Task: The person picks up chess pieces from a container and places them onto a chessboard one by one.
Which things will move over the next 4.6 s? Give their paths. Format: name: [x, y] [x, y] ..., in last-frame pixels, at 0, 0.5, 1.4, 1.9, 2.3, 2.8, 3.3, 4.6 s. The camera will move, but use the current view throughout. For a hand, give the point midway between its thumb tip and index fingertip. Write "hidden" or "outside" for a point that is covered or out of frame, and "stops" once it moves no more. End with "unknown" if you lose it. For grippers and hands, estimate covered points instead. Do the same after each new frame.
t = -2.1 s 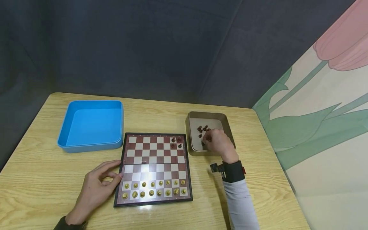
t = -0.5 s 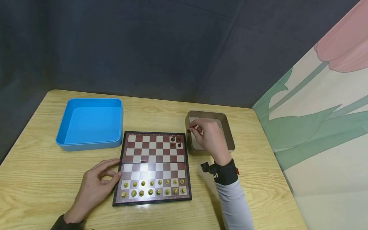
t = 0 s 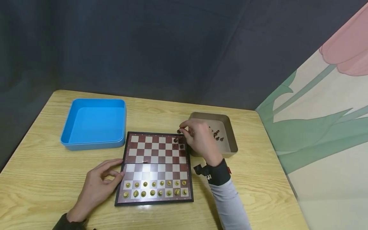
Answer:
dark brown chess bishop: [179, 131] [172, 134] [169, 139] stops
right hand: [184, 129] [177, 132] [172, 137] [172, 139] [172, 138] [172, 139] [172, 138] [209, 128]

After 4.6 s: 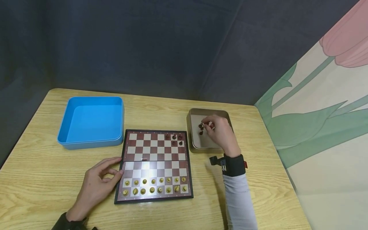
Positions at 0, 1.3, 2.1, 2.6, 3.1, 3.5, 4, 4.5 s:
dark brown chess pawn: [201, 133] [201, 133] [201, 129] [198, 124] [185, 125] [177, 130] [171, 135] [168, 141]
right hand: [207, 124] [205, 132] [207, 129] [203, 123] [191, 125] [182, 129] [176, 134] [173, 140]

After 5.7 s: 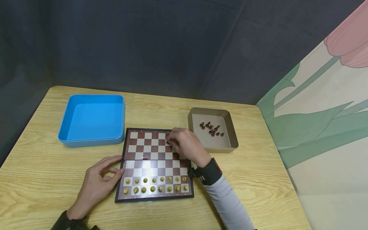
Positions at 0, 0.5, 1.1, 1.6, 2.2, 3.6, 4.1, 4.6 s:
right hand: [171, 142] [172, 142] [172, 142] [172, 142] [179, 136] [210, 121] [218, 121] [221, 125]

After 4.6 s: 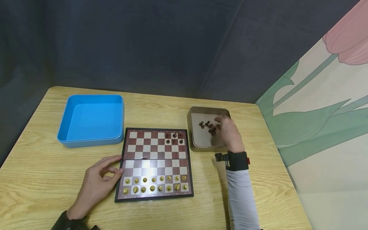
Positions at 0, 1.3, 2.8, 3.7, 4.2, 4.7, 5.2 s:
tall dark brown chess piece: hidden [215, 127] [211, 123] [181, 119] [171, 123] [164, 129] [161, 134]
right hand: [220, 124] [220, 125] [218, 118] [188, 116] [176, 120] [168, 127] [165, 130]

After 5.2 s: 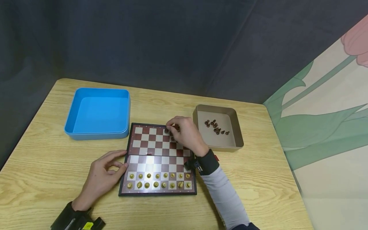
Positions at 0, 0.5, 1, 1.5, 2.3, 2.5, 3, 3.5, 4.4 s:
right hand: [171, 127] [171, 128] [171, 128] [171, 128] [189, 116] [197, 112] [209, 111] [214, 120] [214, 125]

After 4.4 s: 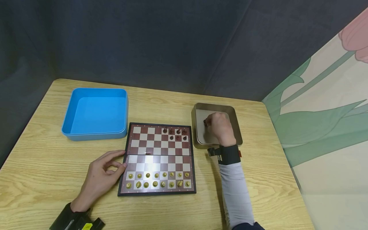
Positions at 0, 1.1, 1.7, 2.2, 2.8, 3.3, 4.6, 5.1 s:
dark brown chess pawn: [207, 123] [205, 121] [193, 115] [179, 121] [170, 128] [166, 136] stops
right hand: [213, 123] [211, 121] [199, 115] [185, 121] [174, 128] [170, 134] [168, 137] [168, 137]

